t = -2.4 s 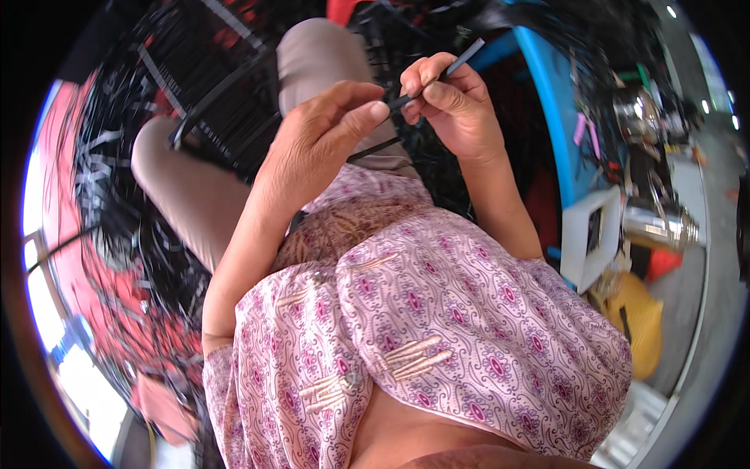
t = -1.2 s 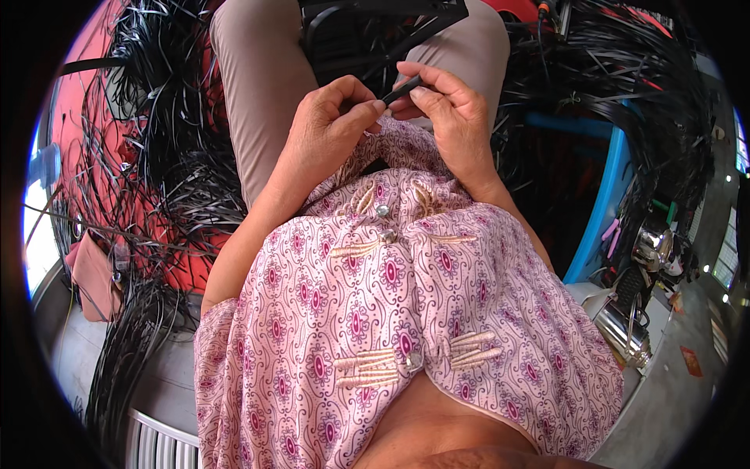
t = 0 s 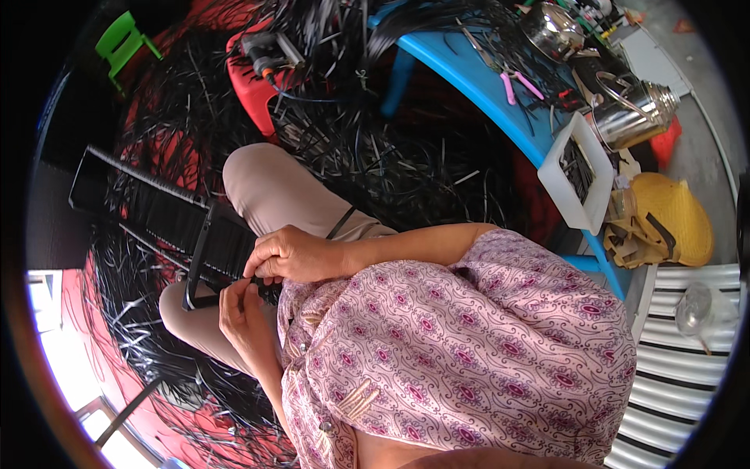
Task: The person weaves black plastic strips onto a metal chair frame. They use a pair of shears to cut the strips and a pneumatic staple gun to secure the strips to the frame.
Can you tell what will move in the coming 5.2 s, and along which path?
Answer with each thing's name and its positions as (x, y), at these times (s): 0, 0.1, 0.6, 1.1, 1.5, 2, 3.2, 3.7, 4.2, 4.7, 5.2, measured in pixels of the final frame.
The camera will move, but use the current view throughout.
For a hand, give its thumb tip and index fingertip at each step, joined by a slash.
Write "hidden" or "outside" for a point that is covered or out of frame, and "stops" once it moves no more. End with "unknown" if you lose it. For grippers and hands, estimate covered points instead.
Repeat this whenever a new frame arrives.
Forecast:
gray and red pneumatic staple gun: (265, 53) (265, 53) (265, 53) (265, 53) (270, 21) (191, 69) (170, 271) (172, 267) (163, 259) (172, 248) (165, 269)
black plastic strip: (252, 279) (235, 288) (204, 318) (194, 346) (213, 356) (193, 314) (196, 303) (199, 306) (206, 304) (226, 289) (209, 271)
left hand: (248, 291)/(248, 288) (242, 294)/(242, 292) (205, 327)/(206, 325) (198, 360)/(196, 356) (213, 364)/(208, 360) (200, 326)/(192, 320) (192, 313)/(189, 303) (189, 314)/(184, 304) (212, 315)/(203, 308) (234, 302)/(210, 304) (242, 284)/(215, 275)
right hand: (258, 270)/(251, 273) (273, 215)/(264, 203) (507, 7)/outside (265, 52)/(277, 40) (289, 29)/(301, 23) (248, 25)/(238, 18) (254, 236)/(223, 215) (256, 230)/(232, 217) (242, 208)/(224, 190) (254, 208)/(233, 182) (240, 226)/(240, 215)

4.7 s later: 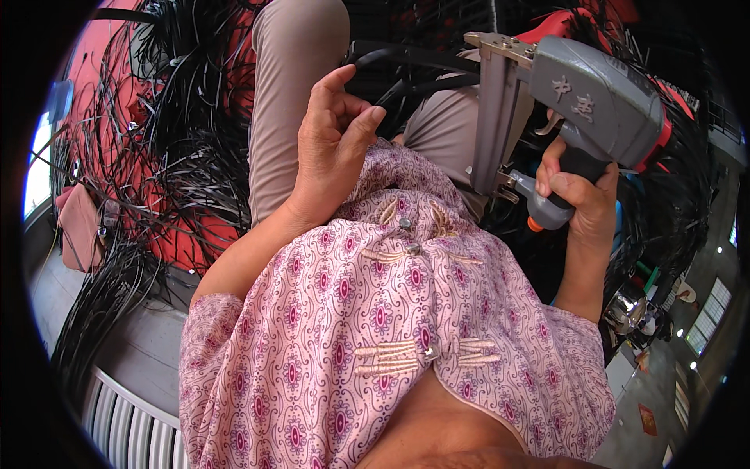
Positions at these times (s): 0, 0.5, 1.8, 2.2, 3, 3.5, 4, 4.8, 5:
gray and red pneumatic staple gun: (574, 111) (544, 88) (517, 72) (511, 74) (509, 66) (520, 64) (511, 65) (500, 52) (493, 50)
black plastic strip: (390, 94) (405, 62) (381, 48) (378, 52) (369, 50) (372, 46) (370, 50) (369, 54) (370, 57)
left hand: (377, 111)/(353, 69) (399, 113)/(406, 73) (352, 47)/(368, 39) (352, 48)/(370, 41) (355, 44)/(354, 40) (359, 37)/(347, 39) (357, 43)/(348, 43) (355, 48)/(340, 46) (355, 49)/(338, 47)
right hand: (558, 178)/(554, 119) (542, 162)/(540, 148) (512, 153)/(513, 121) (509, 154)/(510, 111) (516, 145)/(521, 105) (526, 145)/(528, 99) (523, 147)/(523, 107) (524, 133)/(514, 98) (515, 131)/(507, 98)

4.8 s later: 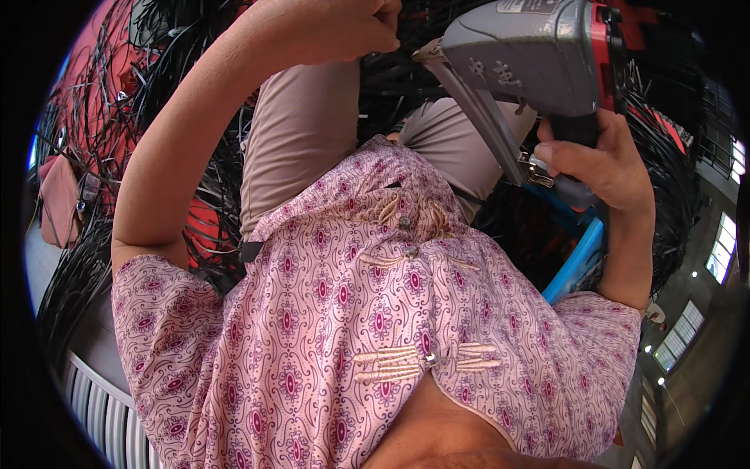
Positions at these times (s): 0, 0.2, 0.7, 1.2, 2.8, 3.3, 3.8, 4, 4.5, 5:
gray and red pneumatic staple gun: (533, 73) (530, 71) (527, 84) (601, 181) (596, 187) (598, 187) (602, 188) (619, 179) (626, 121) (603, 116)
black metal chair frame: (422, 21) (422, 21) (422, 21) (452, 39) (429, 35) (435, 37) (435, 42) (440, 43) (462, 46) (456, 58)
black plastic strip: (402, 49) (401, 53) (405, 51) (394, 42) (380, 34) (384, 36) (391, 46) (414, 51) (480, 98) (495, 117)
left hand: (389, 40)/(371, 36) (388, 42)/(368, 36) (392, 44)/(379, 42) (378, 37)/(380, 39) (365, 35)/(355, 47) (368, 36)/(355, 50) (379, 48)/(374, 58) (402, 55)/(395, 64) (472, 90)/(456, 104) (485, 108)/(455, 126)
right hand: (543, 155)/(536, 119) (538, 152)/(533, 118) (530, 155)/(530, 124) (585, 217)/(584, 208) (587, 217)/(589, 205) (588, 217)/(590, 205) (589, 221)/(592, 206) (602, 218)/(608, 195) (613, 177)/(617, 152) (589, 169)/(596, 146)

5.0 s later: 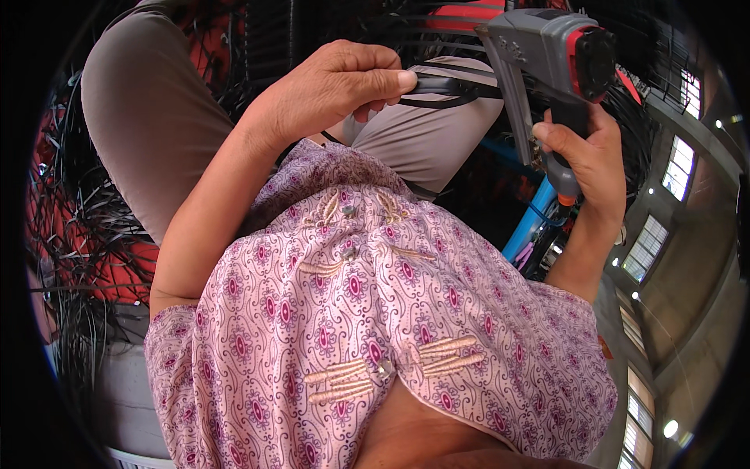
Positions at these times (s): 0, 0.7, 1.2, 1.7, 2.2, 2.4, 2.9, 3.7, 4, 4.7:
gray and red pneumatic staple gun: (551, 70) (524, 53) (516, 51) (517, 57) (522, 55) (528, 62) (543, 78) (564, 112) (560, 107) (541, 69)
black metal chair frame: (375, 29) (392, 0) outside (396, 6) (386, 13) (376, 22) (369, 34) (381, 61) (374, 62) (343, 46)
black plastic strip: (428, 87) (456, 74) (445, 71) (444, 70) (439, 71) (437, 78) (440, 94) (425, 142) (424, 132) (440, 86)
left hand: (416, 80)/(383, 103) (443, 80)/(446, 58) (432, 77)/(425, 63) (428, 68)/(428, 62) (434, 72)/(424, 81) (429, 83)/(426, 82) (427, 101)/(429, 95) (399, 139)/(392, 137) (403, 132)/(397, 120) (422, 87)/(427, 78)
right hand: (538, 127)/(544, 100) (515, 110)/(530, 72) (508, 101)/(526, 61) (508, 104)/(527, 65) (511, 113)/(527, 76) (511, 117)/(532, 75) (521, 130)/(538, 91) (527, 170)/(544, 151) (527, 165)/(545, 147) (527, 112)/(538, 86)

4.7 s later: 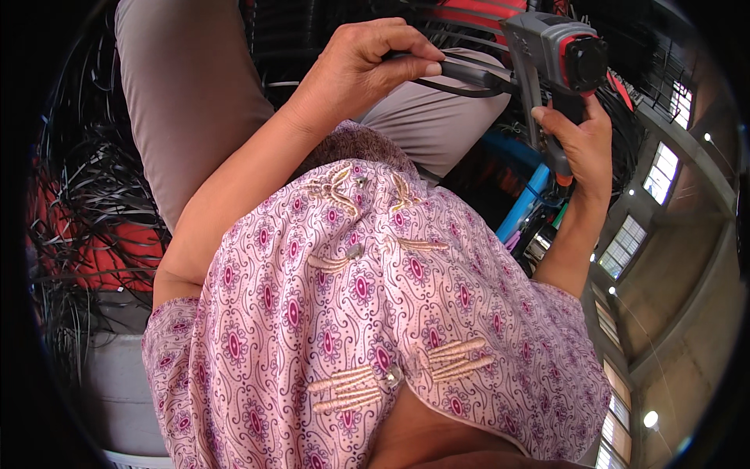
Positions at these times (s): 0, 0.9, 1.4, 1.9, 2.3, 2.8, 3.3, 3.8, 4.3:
gray and red pneumatic staple gun: (557, 68) (576, 118) (563, 78) (554, 70) (585, 74) (584, 113) (580, 106) (575, 102) (569, 105)
black metal chair frame: (352, 18) (379, 13) (387, 32) stops
black plastic strip: (452, 72) (485, 60) (485, 68) (491, 71) (499, 75) (493, 98) (487, 91) (481, 87) (477, 85)
left hand: (433, 70)/(438, 61) (472, 58)/(473, 51) (477, 66)/(472, 62) (486, 69)/(474, 63) (487, 72)/(474, 64) (481, 95)/(471, 86) (472, 86)/(468, 83) (465, 82)/(458, 75) (461, 80)/(456, 75)
right hand: (538, 109)/(550, 84) (563, 186)/(578, 156) (578, 145)/(570, 111) (572, 129)/(571, 110) (593, 137)/(590, 106) (586, 184)/(588, 137) (584, 175)/(584, 127) (580, 172)/(581, 124) (574, 177)/(572, 131)

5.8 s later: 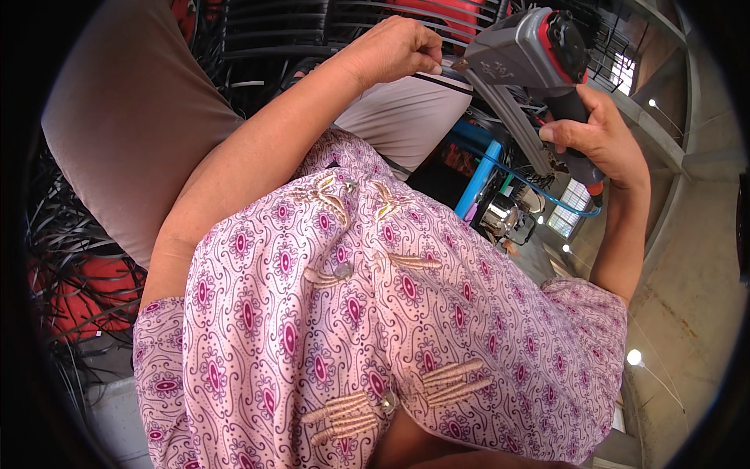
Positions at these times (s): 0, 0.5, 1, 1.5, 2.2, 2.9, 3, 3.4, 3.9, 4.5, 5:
gray and red pneumatic staple gun: (533, 68) (528, 73) (515, 69) (494, 56) (488, 60) (555, 126) (531, 127) (492, 149) (526, 171) (509, 181) (509, 181)
black metal chair frame: (334, 21) (334, 21) (334, 21) (334, 21) (334, 21) (340, 9) (328, 7) outside outside outside outside
black plastic strip: (446, 73) (448, 76) (449, 81) (450, 84) (440, 81) (434, 66) (425, 62) (465, 38) (465, 38) (415, 23) (358, 13)
left hand: (436, 69)/(432, 60) (436, 69)/(434, 60) (441, 75)/(442, 64) (441, 71)/(442, 58) (438, 65)/(452, 47) (409, 57)/(412, 38) (395, 52)/(403, 35) (352, 21)/(365, 2) outside outside (297, 15)/outside
right hand: (547, 133)/(546, 109) (545, 137)/(531, 96) (538, 125)/(521, 85) (529, 109)/(532, 96) (525, 112)/(526, 85) (544, 135)/(544, 134) (521, 135)/(521, 136) (477, 148)/(472, 145) (505, 162)/(517, 162) (467, 203)/(468, 207) (477, 197)/(467, 203)

